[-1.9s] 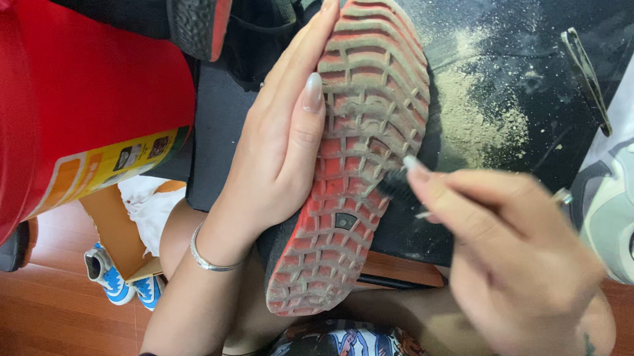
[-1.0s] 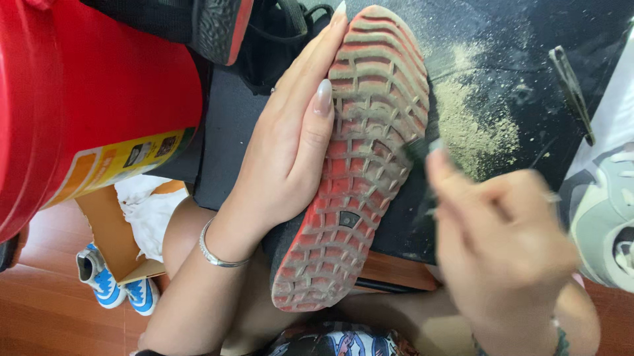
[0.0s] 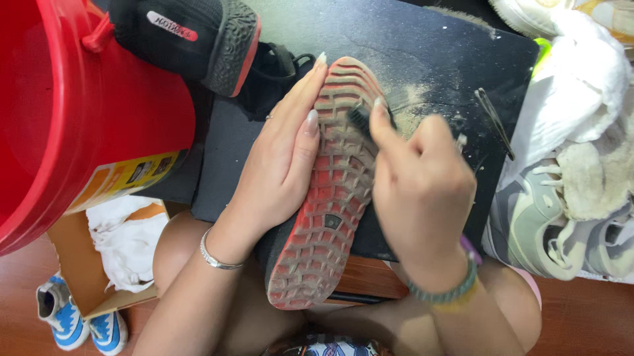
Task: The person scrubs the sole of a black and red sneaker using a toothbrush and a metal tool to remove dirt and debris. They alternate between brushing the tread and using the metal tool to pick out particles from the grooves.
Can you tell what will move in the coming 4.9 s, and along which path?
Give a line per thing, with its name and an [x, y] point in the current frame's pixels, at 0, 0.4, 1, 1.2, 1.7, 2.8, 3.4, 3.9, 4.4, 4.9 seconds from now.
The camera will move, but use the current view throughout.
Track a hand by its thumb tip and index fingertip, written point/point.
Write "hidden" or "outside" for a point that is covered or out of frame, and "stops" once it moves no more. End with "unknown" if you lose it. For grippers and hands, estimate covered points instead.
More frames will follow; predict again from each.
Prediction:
black and red sneaker: [332, 183] [331, 186] [329, 184] [329, 186] [330, 185] [332, 177] [328, 189] [272, 152] [269, 158] [273, 170]
purple and black toothbrush: [466, 245] [494, 187] [512, 179] [531, 178] [511, 183] [534, 296] [485, 263] [356, 217] [388, 190] [382, 161]
left hand: [314, 121]/[322, 69] [310, 120]/[316, 68] [310, 119]/[316, 65] [308, 121]/[314, 66] [308, 120]/[313, 66] [301, 164]/[252, 160] [306, 157]/[298, 180] [205, 131]/[227, 127] [197, 119]/[229, 105] [200, 126]/[231, 111]
right hand: [392, 140]/[377, 110] [393, 77]/[384, 67] [397, 83]/[382, 66] [405, 78]/[393, 68] [396, 83]/[382, 71] [547, 304]/[546, 280] [471, 272]/[456, 265] [381, 245]/[378, 236] [402, 210]/[416, 217] [394, 182]/[406, 183]

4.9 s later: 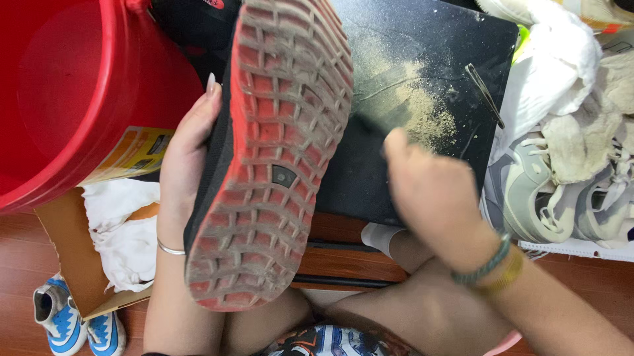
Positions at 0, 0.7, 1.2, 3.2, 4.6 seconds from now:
black and red sneaker: [275, 143] [316, 131] [373, 133] [556, 131] [556, 131]
black and red sneaker: [198, 20] [198, 20] [198, 20] [253, 32] [313, 133]
purple and black toothbrush: [378, 133] [487, 166] [463, 209] [586, 247] [379, 129]
left hand: [210, 89]/[239, 77] [251, 108]/[273, 105] [327, 134]/[326, 156] outside [270, 112]/[270, 91]
right hand: [390, 153]/[401, 154] [468, 159]/[445, 178] [386, 259]/[442, 233] [520, 247]/[561, 271] [374, 164]/[356, 149]

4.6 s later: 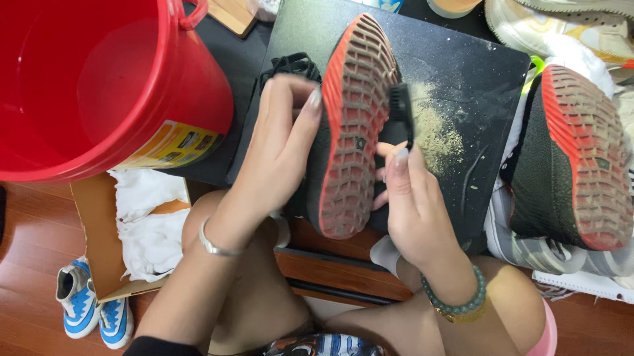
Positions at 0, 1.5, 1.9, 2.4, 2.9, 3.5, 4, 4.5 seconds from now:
black and red sneaker: [347, 129] [333, 137] [334, 139] [342, 140] [326, 146] [324, 142] [324, 145] [325, 150]
purple and black toothbrush: [404, 133] [450, 72] stops
left hand: [314, 106]/[313, 90] [318, 129]/[318, 68] [319, 129]/[321, 69] [327, 127]/[325, 68] [318, 123]/[320, 69] [324, 123]/[329, 69] [322, 126]/[335, 72] [316, 131]/[328, 75]
right hand: [401, 158]/[383, 148] [466, 138]/[494, 143] [493, 145]/[514, 150] [514, 133]/[533, 137] [528, 160]/[529, 135] [484, 238]/[489, 211] [465, 196]/[471, 165] [470, 170]/[470, 161]

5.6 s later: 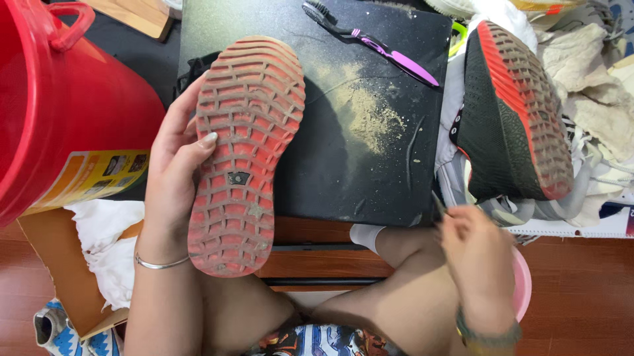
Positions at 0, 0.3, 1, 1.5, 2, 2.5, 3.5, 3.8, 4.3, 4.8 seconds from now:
black and red sneaker: [246, 156] [247, 156] [242, 152] [261, 144] [270, 146] [274, 147] [252, 124] [257, 91] [273, 86] [275, 84]
metal tweezers: [441, 208] [422, 192] [348, 127] [332, 154] [340, 163] [344, 172] [366, 149] [362, 157] [335, 123] [327, 120]
left hand: [211, 140]/[211, 75] [222, 140]/[212, 74] [230, 154]/[214, 85] [261, 168]/[240, 100] [271, 174]/[246, 109] [272, 172]/[250, 107] [235, 119]/[171, 48] [241, 73]/[177, 14] [264, 78]/[227, 24] [267, 82]/[232, 27]
right hand: [450, 221]/[452, 217] [593, 222]/[579, 211] [321, 130]/[324, 117] [315, 134]/[329, 146] [323, 144]/[337, 154] [324, 149]/[335, 164] [352, 141]/[355, 141] [347, 149]/[343, 145] [326, 110]/[318, 114] [314, 115]/[312, 116]

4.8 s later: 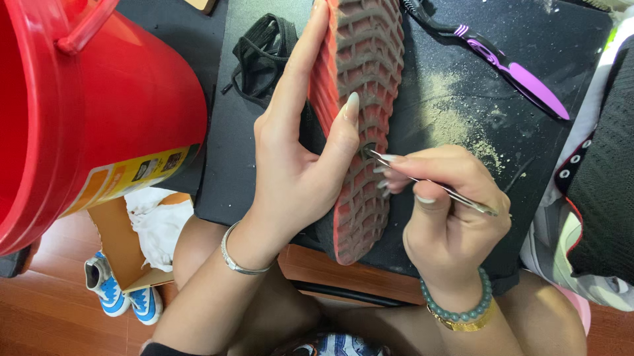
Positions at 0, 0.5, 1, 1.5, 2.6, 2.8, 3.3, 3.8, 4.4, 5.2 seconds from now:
black and red sneaker: [362, 114] [364, 119] [364, 123] [370, 134] [370, 147] stops
metal tweezers: [432, 183] [442, 176] [454, 203] [451, 200] [452, 198] [450, 202] stops
left hand: [349, 106]/[315, 26] [352, 106]/[319, 28] [350, 100]/[319, 39] [355, 105]/[322, 53] [348, 117]/[341, 89] [348, 117]/[338, 89] [346, 118]/[339, 94] [345, 118]/[337, 90] [343, 116]/[336, 94] [341, 118]/[334, 99]
right hand: [419, 182]/[404, 162] [450, 157]/[413, 163] [462, 185]/[427, 192] [456, 185]/[421, 189] [452, 181]/[419, 190] [450, 183]/[417, 191] [445, 192]/[414, 191] [448, 186]/[417, 191] [447, 191]/[422, 191] [445, 190]/[415, 191]

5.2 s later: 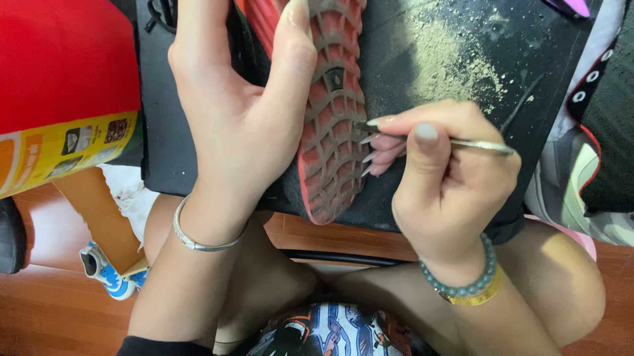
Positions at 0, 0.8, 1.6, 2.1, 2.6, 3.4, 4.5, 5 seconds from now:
metal tweezers: [438, 139] [439, 136] [439, 138] [446, 168] [443, 177] [440, 177] [454, 191] [408, 262]
left hand: [286, 33]/[274, 7] [290, 35]/[272, 5] [291, 33]/[277, 5] [288, 31]/[275, 7] [286, 31]/[274, 19] [284, 33]/[275, 30] [282, 32]/[272, 24] [293, 31]/[281, 30]
right hand: [428, 113]/[397, 127] [435, 110]/[401, 126] [436, 113]/[401, 130] [444, 139]/[410, 161] [437, 151]/[406, 164] [431, 153]/[404, 165] [433, 162]/[406, 165] [381, 253]/[369, 214]

